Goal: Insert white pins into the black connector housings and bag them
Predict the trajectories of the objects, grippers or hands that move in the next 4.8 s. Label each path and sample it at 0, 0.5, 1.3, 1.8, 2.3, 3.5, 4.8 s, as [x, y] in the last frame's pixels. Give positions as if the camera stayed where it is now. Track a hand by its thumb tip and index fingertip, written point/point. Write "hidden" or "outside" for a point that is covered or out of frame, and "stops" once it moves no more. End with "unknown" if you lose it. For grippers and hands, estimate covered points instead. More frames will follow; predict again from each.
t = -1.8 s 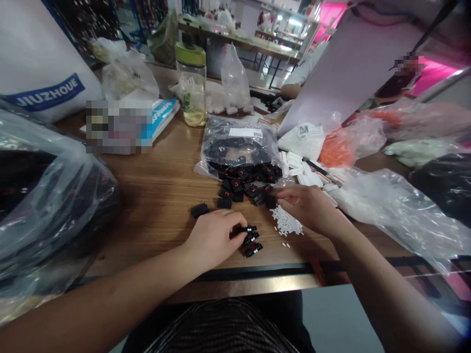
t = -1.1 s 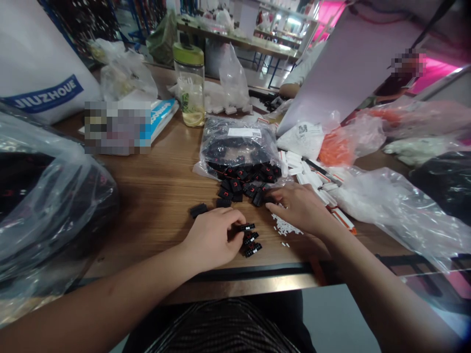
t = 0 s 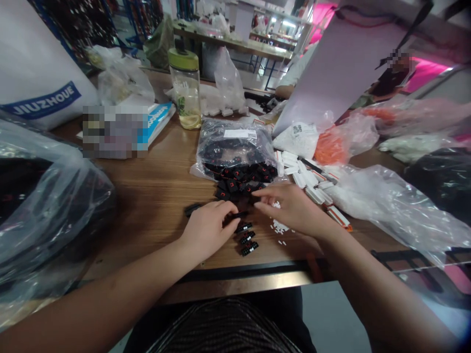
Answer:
right hand: [260, 204]/[253, 201] [302, 220]/[301, 225] [246, 212]/[246, 216] [246, 214]/[247, 218] [251, 214]/[242, 216] [299, 216]/[295, 219] [247, 215]/[247, 219]

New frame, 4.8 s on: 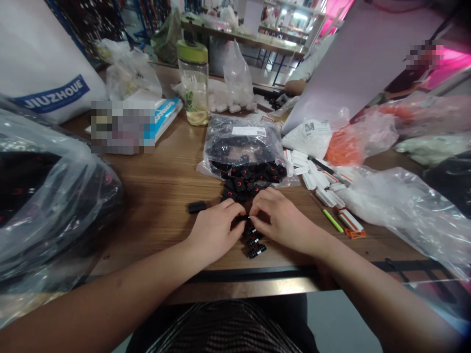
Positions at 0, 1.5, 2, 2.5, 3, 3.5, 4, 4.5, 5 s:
black connector housing: hidden hidden [226, 200] [224, 205] [225, 208] [225, 229] [230, 248] [224, 248] [225, 247]
left hand: [242, 221]/[243, 219] [235, 206]/[239, 205] [226, 206]/[229, 198] [223, 208]/[229, 203] [222, 212]/[226, 208] [223, 232]/[228, 229] [225, 252]/[236, 247] stops
right hand: [254, 216]/[255, 220] [307, 218]/[304, 221] [310, 229]/[307, 231] [321, 224]/[315, 226] [317, 225]/[317, 228] [317, 224]/[319, 228] [251, 245]/[251, 250] [236, 246]/[236, 254] [235, 245]/[236, 253]

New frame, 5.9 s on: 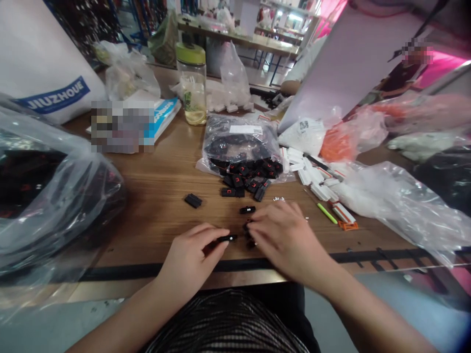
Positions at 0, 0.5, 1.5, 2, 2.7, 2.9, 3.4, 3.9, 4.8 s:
black connector housing: [193, 200] [193, 200] [193, 200] [193, 200] [193, 200] [193, 200] [193, 200] [193, 200] [201, 214]
left hand: [224, 241]/[230, 234] [225, 240]/[230, 234] [225, 241]/[231, 236] [222, 243]/[227, 240] [222, 243]/[225, 241] [221, 244]/[225, 241] [224, 243]/[226, 243] [217, 236]/[221, 229] [203, 216]/[207, 214]
right hand: [257, 227]/[253, 230] [310, 217]/[309, 221] [309, 216]/[310, 220] [236, 236]/[236, 241] [235, 239]/[231, 246] [235, 243]/[230, 249] [310, 213]/[306, 217] [306, 217]/[306, 221] [310, 218]/[303, 217]

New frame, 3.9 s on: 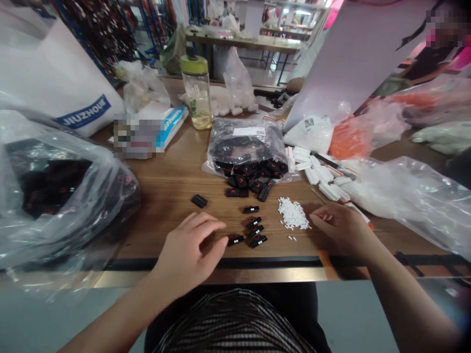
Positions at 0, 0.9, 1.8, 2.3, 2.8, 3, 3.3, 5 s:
black connector housing: [199, 201] [206, 214] [226, 213] stops
left hand: [220, 234]/[223, 228] [207, 215]/[211, 214] [228, 219]/[231, 216] [229, 221]/[232, 216] [230, 223]/[230, 218] stops
right hand: [312, 217]/[313, 221] [316, 217]/[309, 217] [317, 218]/[314, 222] [263, 215]/[262, 220] [234, 215]/[233, 220] [234, 215]/[233, 220] [233, 216]/[232, 221] [310, 208]/[307, 210]

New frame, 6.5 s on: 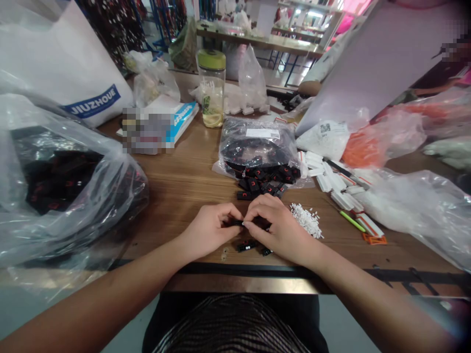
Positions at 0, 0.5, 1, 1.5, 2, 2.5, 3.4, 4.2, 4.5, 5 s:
black connector housing: [247, 196] [247, 196] [247, 196] [247, 196] [247, 196] [248, 196] [238, 208] stops
left hand: [242, 229]/[242, 225] [240, 229]/[242, 226] [240, 228]/[243, 224] [240, 231]/[243, 226] [240, 232]/[240, 230] [241, 201]/[245, 196] [242, 210]/[245, 203] [241, 216]/[246, 214] stops
right hand: [247, 222]/[248, 226] [245, 223]/[246, 228] [248, 225]/[243, 230] [286, 218]/[278, 212] [324, 219]/[323, 224] [330, 219]/[323, 221] [322, 212]/[321, 215] [252, 212]/[251, 217] [251, 211]/[246, 217] [252, 215]/[245, 217]

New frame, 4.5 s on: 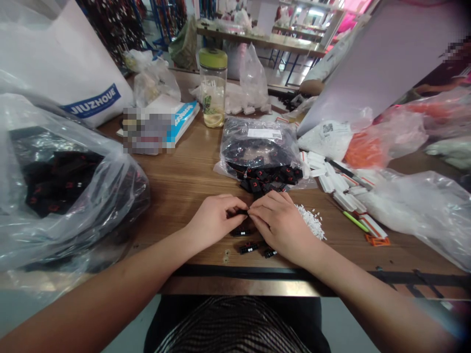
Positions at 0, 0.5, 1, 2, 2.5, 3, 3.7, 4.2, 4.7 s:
black connector housing: hidden hidden hidden hidden hidden hidden hidden [262, 193] [252, 188]
left hand: [243, 217]/[247, 214] [243, 217]/[246, 215] [245, 217]/[243, 214] [246, 217]/[244, 216] [245, 219]/[244, 216] [245, 220]/[245, 219] [244, 220]/[246, 218] [242, 223]/[241, 221] [238, 206]/[244, 197]

